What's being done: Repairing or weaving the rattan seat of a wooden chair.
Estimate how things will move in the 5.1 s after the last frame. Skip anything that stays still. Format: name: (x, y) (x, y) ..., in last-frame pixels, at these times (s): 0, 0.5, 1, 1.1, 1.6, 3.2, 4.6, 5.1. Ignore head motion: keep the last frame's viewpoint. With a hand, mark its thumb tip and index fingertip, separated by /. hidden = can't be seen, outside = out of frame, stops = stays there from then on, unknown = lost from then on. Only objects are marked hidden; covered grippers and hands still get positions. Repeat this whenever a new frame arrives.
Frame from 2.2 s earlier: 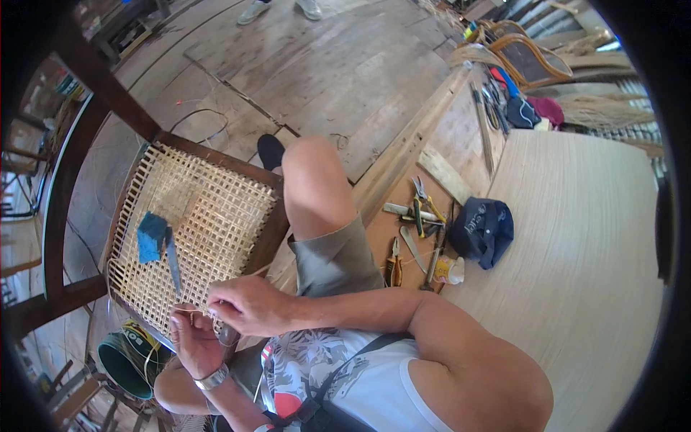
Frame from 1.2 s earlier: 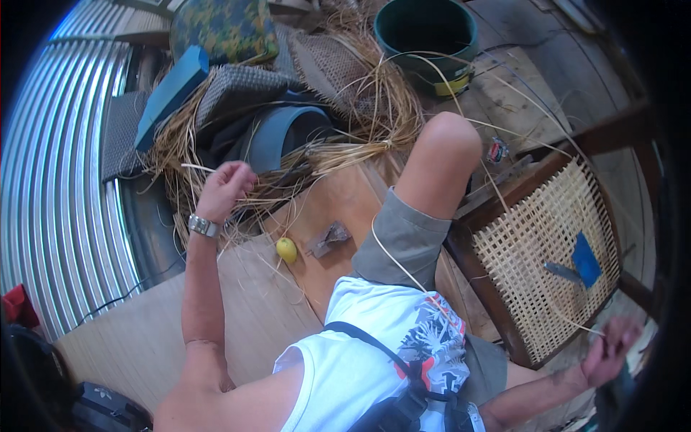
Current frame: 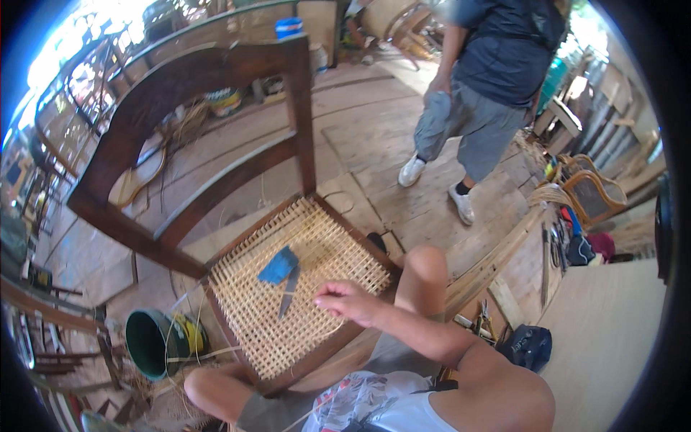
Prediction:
wooden sizing block with blades: (253, 383) (246, 311) (265, 340) (267, 344) (238, 324) (245, 314) stops
long thin rattan strand: (302, 295) (300, 293) (285, 287) (291, 289) (326, 342) (228, 363) (280, 326) (283, 331)
left hand: (199, 431)/(204, 415) (245, 317)/(244, 308) (253, 352)/(251, 330) (256, 357)/(255, 337) (208, 314)/(215, 315) (99, 336)/(101, 339) (30, 323)/(34, 326) (71, 352)/(75, 353)
right hand: (318, 300)/(318, 302) (318, 301)/(316, 303) (305, 298)/(302, 299) (310, 299)/(307, 300) (320, 308)/(317, 309) (282, 357)/(283, 358) (424, 288)/(426, 287) (433, 277)/(437, 277)

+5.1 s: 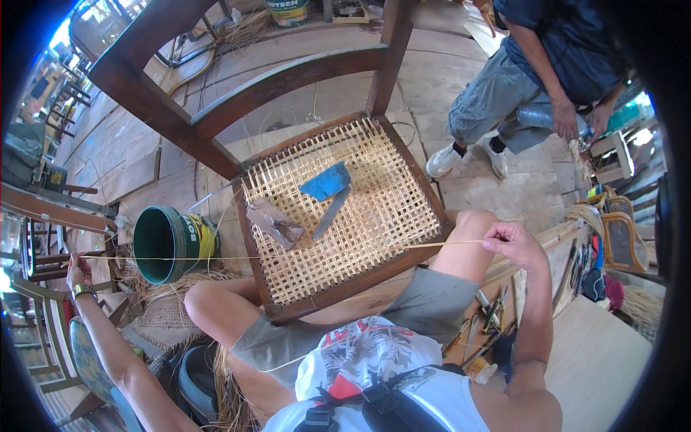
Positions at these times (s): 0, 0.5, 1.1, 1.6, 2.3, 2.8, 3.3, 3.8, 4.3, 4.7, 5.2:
long thin rattan strand: (313, 254) (308, 221) (317, 273) (342, 236) (348, 204) (266, 205) (288, 209) (299, 226) (296, 232) (365, 187) (367, 185)
left hand: (70, 252)/(74, 253) (163, 267)/(171, 269) (332, 271)/(342, 273) (215, 245)/(220, 244) (247, 254)/(253, 259) (576, 419)/(564, 403) unknown
right hand: (485, 244)/(487, 245) (349, 234)/(347, 238) (423, 310)/(426, 309) (511, 232)/(520, 217) (420, 209)/(421, 207) (291, 237)/(286, 236) (324, 239)/(320, 233) (348, 261)/(344, 258) (346, 243)/(343, 236) (478, 182)/(482, 184) (558, 187)/(561, 192)

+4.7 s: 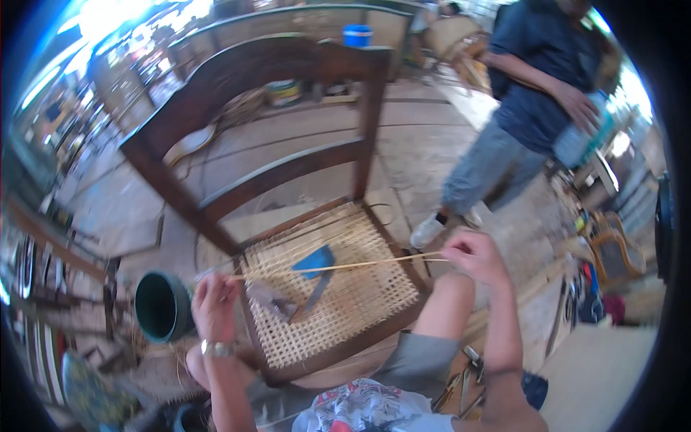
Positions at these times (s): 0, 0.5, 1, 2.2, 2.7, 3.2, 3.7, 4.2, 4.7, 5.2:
long thin rattan strand: (345, 267) (343, 266) (283, 291) (277, 310) (280, 308) (283, 308) (280, 309) (287, 309) (291, 313) (273, 295)
left hand: (213, 278)/(216, 276) (240, 274)/(245, 272) (262, 289)/(266, 290) (246, 309)/(259, 311) (253, 293)/(254, 292) (259, 295)/(258, 294) (254, 304)/(240, 307) (285, 303)/(257, 299) (262, 293)/(263, 291) (262, 293)/(255, 294)
right hand: (446, 251)/(449, 252) (528, 236)/(532, 240) (328, 282)/(327, 256) (297, 317)/(298, 318) (310, 321)/(309, 320) (314, 325)/(316, 324) (308, 321)/(313, 324) (306, 330)/(309, 327) (321, 323)/(322, 323) (323, 292)/(324, 287)

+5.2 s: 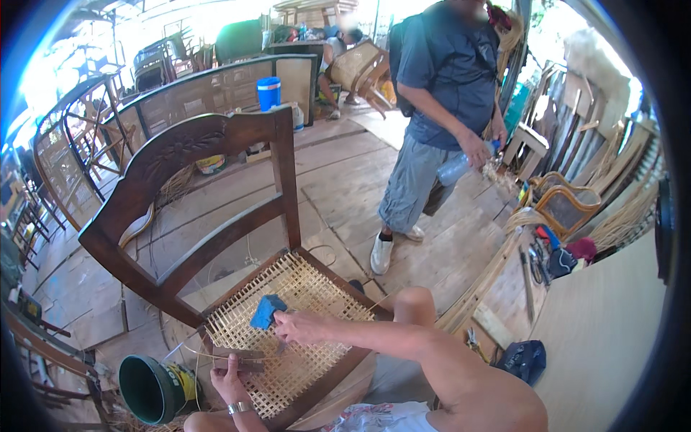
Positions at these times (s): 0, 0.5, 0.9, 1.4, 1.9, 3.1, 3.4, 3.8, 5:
flat steel knife blade: (284, 341) (267, 352) (254, 361) (235, 371) (246, 361) (249, 361) (246, 363) (244, 355) (243, 356)
long thin rattan strand: (243, 359) (243, 359) (243, 359) (255, 359) (261, 358) (307, 366) (259, 360) (264, 358) (234, 357)
left hand: (231, 358)/(226, 360) (236, 363)/(209, 363) (275, 389)/(280, 376) (236, 374)/(241, 377) (245, 365)/(244, 371) (247, 367)/(247, 372) (248, 367)/(248, 371) (243, 361)/(243, 370) (242, 359)/(243, 370)
right hand: (286, 341)/(285, 337) (290, 341)/(290, 337) (288, 398)/(284, 391) (274, 363)/(281, 356) (271, 362)/(283, 360) (395, 373)/(406, 371) (315, 352)/(317, 332) (266, 367)/(277, 351) (268, 374)/(255, 342)

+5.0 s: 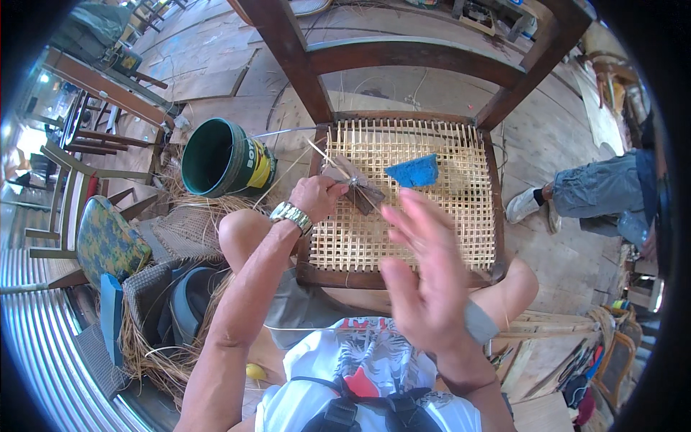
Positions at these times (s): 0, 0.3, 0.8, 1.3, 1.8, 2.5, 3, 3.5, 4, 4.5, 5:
flat steel knife blade: (350, 183) (348, 183) (344, 183) (345, 180) (350, 182) (338, 178) (167, 157) (352, 155) (355, 180) (209, 144) (407, 266)
long thin rattan strand: (367, 199) (363, 196) (359, 196) (405, 245) (371, 200) (460, 314) (598, 280) (525, 245) (522, 260) (535, 247) (452, 274)
left hand: (345, 186)/(336, 196) (344, 185)/(333, 194) (339, 187)/(328, 194) (341, 185)/(331, 195) (345, 186)/(334, 193) (338, 187)/(328, 199) (183, 164)/(187, 166) (340, 157)/(355, 148) (347, 181)/(355, 175) (205, 160)/(201, 155) (421, 278)/(423, 286)
right hand: (393, 258)/(413, 203) (380, 204)/(386, 214) (374, 204)/(380, 213) (459, 314)/(465, 320) (379, 207)/(392, 198) (500, 315)/(496, 321) (622, 311)/(624, 303) (550, 285)/(549, 283) (543, 294)/(542, 294) (543, 291)/(541, 290) (498, 247)/(496, 245)

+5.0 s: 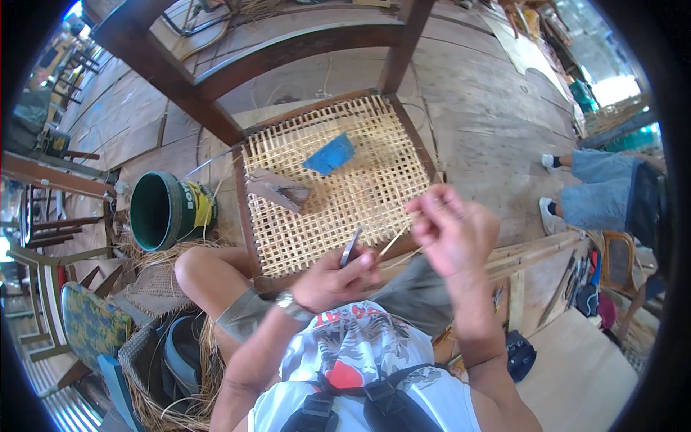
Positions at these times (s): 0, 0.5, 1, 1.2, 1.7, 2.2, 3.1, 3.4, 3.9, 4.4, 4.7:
flat steel knife blade: (351, 246) (206, 276) (218, 263) (178, 257) (208, 236) (210, 208) (215, 169) (217, 170) (217, 175) (276, 191) (280, 191)
long thin rattan strand: (396, 238) (344, 267) (310, 248) (299, 243) (284, 254) (221, 155) (272, 181) (274, 185) (273, 186) (292, 195) (297, 194)
left hand: (367, 252)/(375, 259) (220, 287)/(222, 295) (231, 267)/(231, 268) (191, 268)/(193, 271) (226, 251)/(227, 252) (73, 146)/(67, 145) (234, 167)/(237, 169) (232, 166)/(233, 168) (226, 177)/(224, 185) (271, 198)/(268, 204) (279, 196)/(275, 208)
right hand: (433, 195)/(431, 194) (567, 169)/(573, 172) (422, 236)/(420, 234) (555, 194)/(556, 189) (333, 219)/(320, 192) (417, 205)/(419, 210) (312, 191)/(315, 190) (311, 197)/(313, 196) (311, 203)/(315, 203) (311, 205)/(315, 205) (317, 203)/(323, 207)

